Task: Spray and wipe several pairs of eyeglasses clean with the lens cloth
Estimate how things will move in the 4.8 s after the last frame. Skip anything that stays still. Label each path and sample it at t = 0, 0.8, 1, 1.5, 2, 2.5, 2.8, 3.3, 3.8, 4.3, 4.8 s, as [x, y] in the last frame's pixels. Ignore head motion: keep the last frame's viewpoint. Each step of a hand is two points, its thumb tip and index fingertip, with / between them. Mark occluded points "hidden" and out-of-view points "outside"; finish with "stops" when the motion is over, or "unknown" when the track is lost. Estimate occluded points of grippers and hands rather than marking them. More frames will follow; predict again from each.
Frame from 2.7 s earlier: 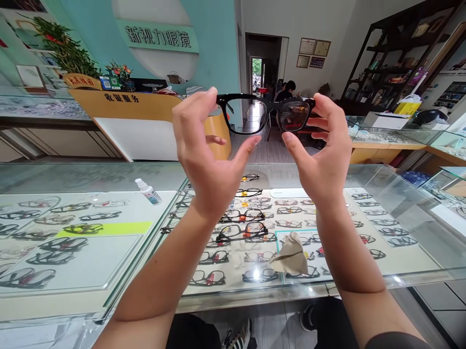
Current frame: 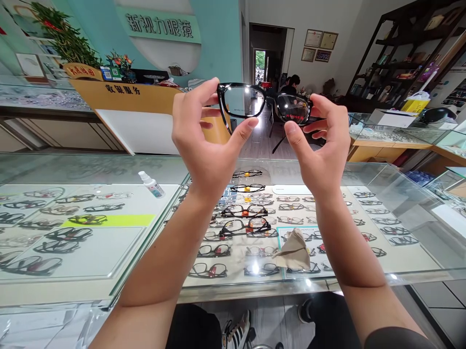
black thick-framed eyeglasses: [265, 104] [263, 105] [266, 103] [275, 108] [268, 105] [263, 106] [268, 112] [267, 113] [263, 114] [267, 117] [266, 121]
left hand: [259, 120]/[225, 80] [256, 120]/[223, 78] [255, 123]/[225, 80] [261, 130]/[243, 101] [258, 131]/[219, 80] [256, 135]/[214, 82] [262, 151]/[215, 94] [257, 138]/[213, 86] [254, 140]/[216, 88] [260, 140]/[225, 87] [260, 142]/[227, 91]
right hand: [288, 129]/[305, 96] [284, 131]/[297, 105] [287, 129]/[306, 98] [289, 126]/[319, 86] [291, 127]/[311, 86] [300, 125]/[317, 81] [312, 115]/[304, 99] [313, 114]/[307, 102] [309, 114]/[304, 104] [302, 117]/[294, 98] [296, 123]/[287, 107]

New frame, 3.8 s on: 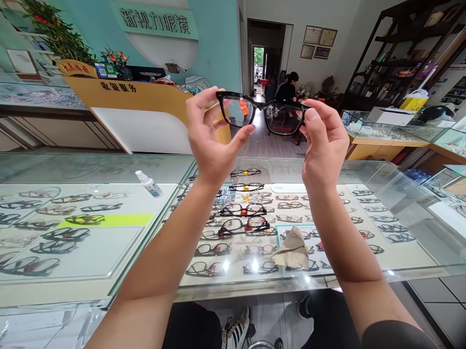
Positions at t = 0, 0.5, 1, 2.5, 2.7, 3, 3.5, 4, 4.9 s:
black thick-framed eyeglasses: [261, 112] [265, 115] [263, 120] [267, 127] [263, 126] [261, 125] [252, 159] [249, 175] [246, 172]
left hand: [251, 139]/[212, 86] [257, 139]/[221, 84] [258, 141]/[223, 88] [262, 138]/[261, 141] [269, 139]/[267, 143] [266, 137]/[262, 138] [248, 161]/[250, 163] [243, 177]/[243, 179] [243, 170]/[244, 174]
right hand: [307, 112]/[302, 102] [300, 115]/[292, 96] [294, 122]/[285, 106] [273, 135]/[270, 139] [269, 137]/[265, 138] [265, 145]/[259, 142] [286, 169]/[299, 180] [279, 175]/[291, 182] [277, 177]/[290, 184]

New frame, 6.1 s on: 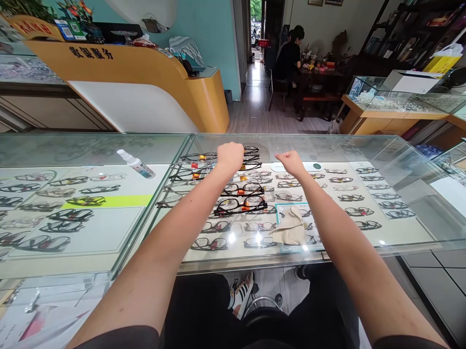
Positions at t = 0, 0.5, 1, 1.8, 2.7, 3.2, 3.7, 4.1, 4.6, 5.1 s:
black eyeglasses with orange tag: [248, 149] [247, 150] [247, 148] [285, 129] [261, 162] [260, 160] [258, 158] [257, 158] [262, 161] [256, 155]
left hand: [239, 156]/[239, 157] [234, 155]/[241, 153] [244, 153]/[245, 156] [268, 155]/[280, 142] [264, 164]/[259, 164] [260, 160]/[256, 161] [256, 161]/[253, 163] [261, 162]/[255, 163] [263, 166]/[259, 165] [257, 157]/[252, 159]
right hand: [275, 156]/[289, 162] [275, 156]/[288, 162] [275, 156]/[288, 162] [269, 144]/[277, 154] [260, 171]/[262, 176] [264, 165]/[264, 173] [295, 145]/[293, 141] [269, 167]/[264, 156] [264, 170]/[264, 155] [273, 162]/[275, 157]

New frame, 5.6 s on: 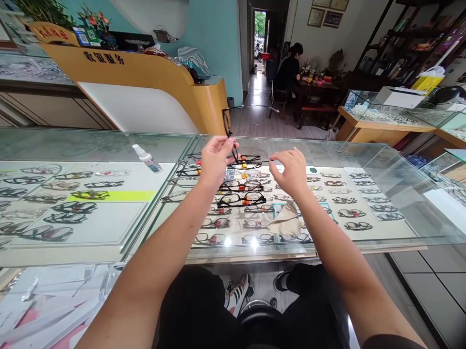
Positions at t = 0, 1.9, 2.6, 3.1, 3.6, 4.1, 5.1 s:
black eyeglasses with orange tag: [230, 136] [283, 139] [276, 148] [270, 153] [259, 161] [268, 154] [276, 150]
small white spray bottle: [147, 159] hidden [246, 164] [241, 158] [243, 163] [243, 164] [152, 136]
right hand: [270, 162]/[268, 160] [272, 156]/[269, 148] [272, 154]/[266, 151] [268, 159]/[260, 158] [259, 168]/[251, 168] [268, 160]/[259, 158] [274, 154]/[266, 151]

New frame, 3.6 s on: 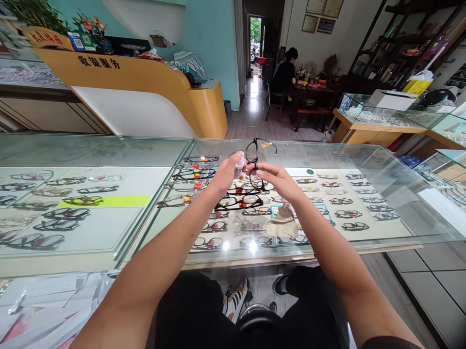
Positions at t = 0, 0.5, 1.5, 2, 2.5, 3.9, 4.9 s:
black eyeglasses with orange tag: [255, 164] [264, 157] [271, 153] [272, 154] [278, 149] [290, 141] [262, 162]
small white spray bottle: [239, 167] [239, 167] [148, 140] hidden hidden [133, 168] [133, 168]
beige lens cloth: [281, 223] [281, 223] [281, 223] [281, 223] [281, 223] [260, 175] [241, 153]
left hand: [242, 152]/[245, 167] [243, 152]/[245, 169] [164, 145]/[160, 142] unknown
right hand: [254, 172]/[247, 171] [264, 163]/[255, 161] [270, 157]/[262, 155] [271, 157]/[263, 154] [278, 152]/[270, 149] [288, 145]/[280, 142] [263, 171]/[255, 170]

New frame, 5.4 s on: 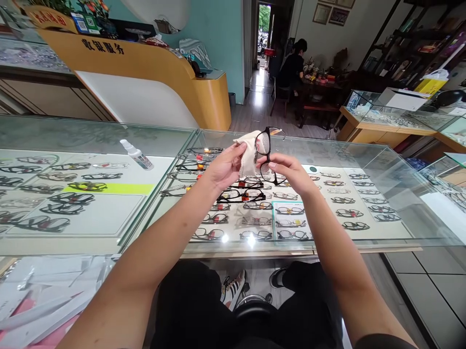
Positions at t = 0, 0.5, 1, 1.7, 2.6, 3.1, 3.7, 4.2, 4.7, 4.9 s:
black eyeglasses with orange tag: [266, 156] [266, 156] [259, 162] [259, 162] [258, 172] [263, 173] [262, 175] [262, 173] [263, 170] [261, 174]
beige lens cloth: [249, 152] [248, 153] [249, 155] [249, 157] [250, 163] [250, 161] [252, 163] [252, 160] [253, 155] [250, 159]
left hand: [251, 144]/[253, 144] [247, 154]/[246, 138] [259, 153]/[252, 131] [256, 148]/[248, 143] [258, 153]/[254, 156] [263, 169]/[256, 160] [262, 153]/[256, 160] [264, 157]/[258, 158] [264, 159]/[259, 154] [258, 149]/[255, 158]
right hand: [266, 165]/[259, 165] [266, 164]/[258, 165] [259, 171]/[254, 173] [259, 169]/[252, 170] [257, 173]/[255, 178] [262, 169]/[258, 180] [259, 172]/[255, 182] [260, 167]/[257, 180] [262, 163]/[257, 176] [255, 168]/[252, 183]

